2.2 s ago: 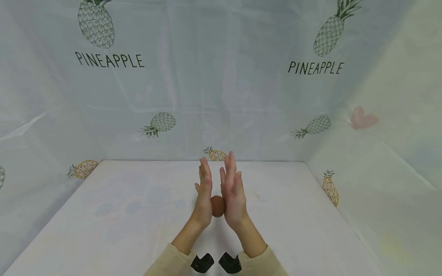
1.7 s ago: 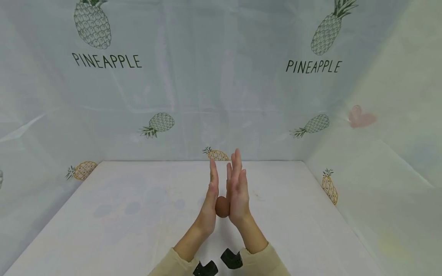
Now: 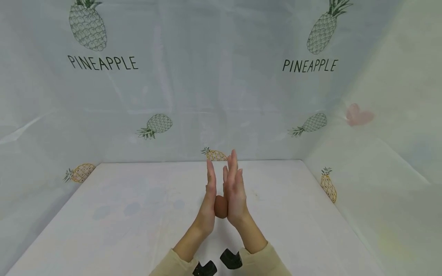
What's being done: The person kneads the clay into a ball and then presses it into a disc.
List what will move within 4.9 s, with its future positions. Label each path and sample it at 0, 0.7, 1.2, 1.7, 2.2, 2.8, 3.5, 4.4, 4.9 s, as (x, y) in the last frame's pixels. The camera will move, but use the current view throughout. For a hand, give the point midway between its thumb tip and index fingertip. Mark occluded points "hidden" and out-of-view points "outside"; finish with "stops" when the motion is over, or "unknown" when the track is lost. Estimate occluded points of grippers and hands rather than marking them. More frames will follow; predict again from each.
brown clay ball: (221, 207) (224, 207) (222, 207) (215, 207) (209, 207) (206, 206) (219, 206) (225, 207) (222, 208)
left hand: (209, 172) (213, 176) (208, 174) (198, 169) (189, 165) (188, 165) (206, 172) (215, 176) (211, 173)
right hand: (239, 159) (245, 159) (240, 160) (228, 164) (219, 168) (219, 167) (234, 161) (245, 157) (239, 160)

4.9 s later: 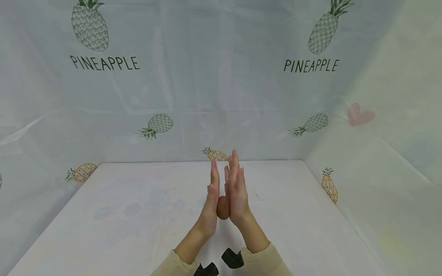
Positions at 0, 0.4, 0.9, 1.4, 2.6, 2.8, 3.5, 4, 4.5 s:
brown clay ball: (223, 208) (214, 208) (209, 207) (211, 207) (221, 209) (219, 208) (210, 207) (218, 208) (213, 207)
left hand: (212, 173) (199, 167) (190, 164) (193, 166) (208, 171) (205, 170) (194, 165) (207, 170) (198, 167)
right hand: (240, 159) (228, 163) (222, 166) (224, 165) (236, 160) (232, 161) (223, 164) (234, 161) (226, 164)

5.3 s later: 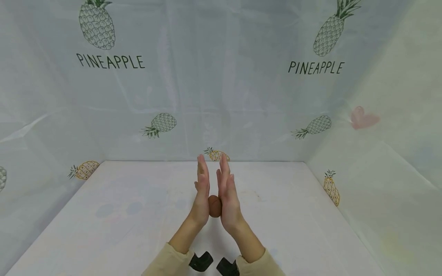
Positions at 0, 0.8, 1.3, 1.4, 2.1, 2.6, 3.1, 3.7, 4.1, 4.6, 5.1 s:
left hand: (201, 166) (211, 170) (191, 162) (190, 162) (200, 165) (211, 169) (207, 168) (196, 165) (198, 167) (203, 166) (194, 162)
right hand: (229, 164) (239, 161) (222, 167) (222, 167) (228, 164) (236, 161) (231, 164) (225, 166) (229, 164) (229, 164) (222, 166)

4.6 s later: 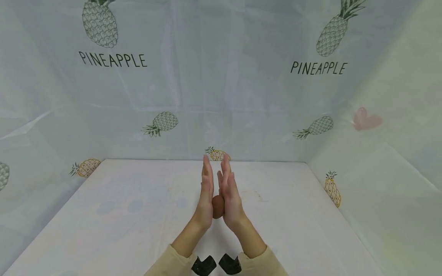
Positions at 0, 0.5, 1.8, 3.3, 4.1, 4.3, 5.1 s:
left hand: (205, 166) (195, 161) (204, 166) (210, 170) (191, 161) (195, 163) (200, 167)
right hand: (230, 164) (224, 165) (228, 164) (241, 161) (222, 166) (228, 164) (230, 165)

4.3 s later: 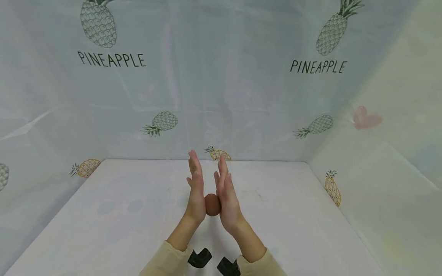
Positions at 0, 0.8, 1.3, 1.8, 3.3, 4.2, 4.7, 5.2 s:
brown clay ball: (213, 205) (216, 207) (211, 202) (223, 206) (222, 205) (210, 205) (215, 203) (224, 205)
left hand: (195, 162) (200, 167) (189, 162) (209, 170) (211, 168) (193, 162) (199, 164) (211, 170)
right hand: (227, 163) (230, 164) (231, 162) (238, 161) (238, 160) (222, 167) (232, 162) (240, 160)

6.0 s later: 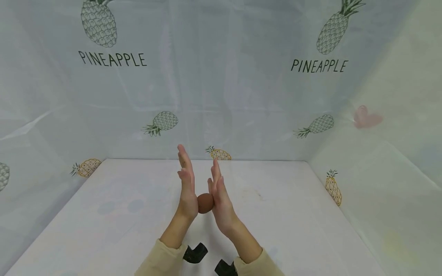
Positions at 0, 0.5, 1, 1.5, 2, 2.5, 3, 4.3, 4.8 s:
brown clay ball: (205, 203) (218, 203) (223, 203) (221, 204) (223, 203) (224, 203) (224, 202) (184, 190) hidden
left hand: (182, 157) (205, 166) (211, 169) (210, 169) (209, 171) (214, 173) (214, 172) (186, 163) (179, 169)
right hand: (220, 168) (233, 161) (238, 160) (238, 161) unknown

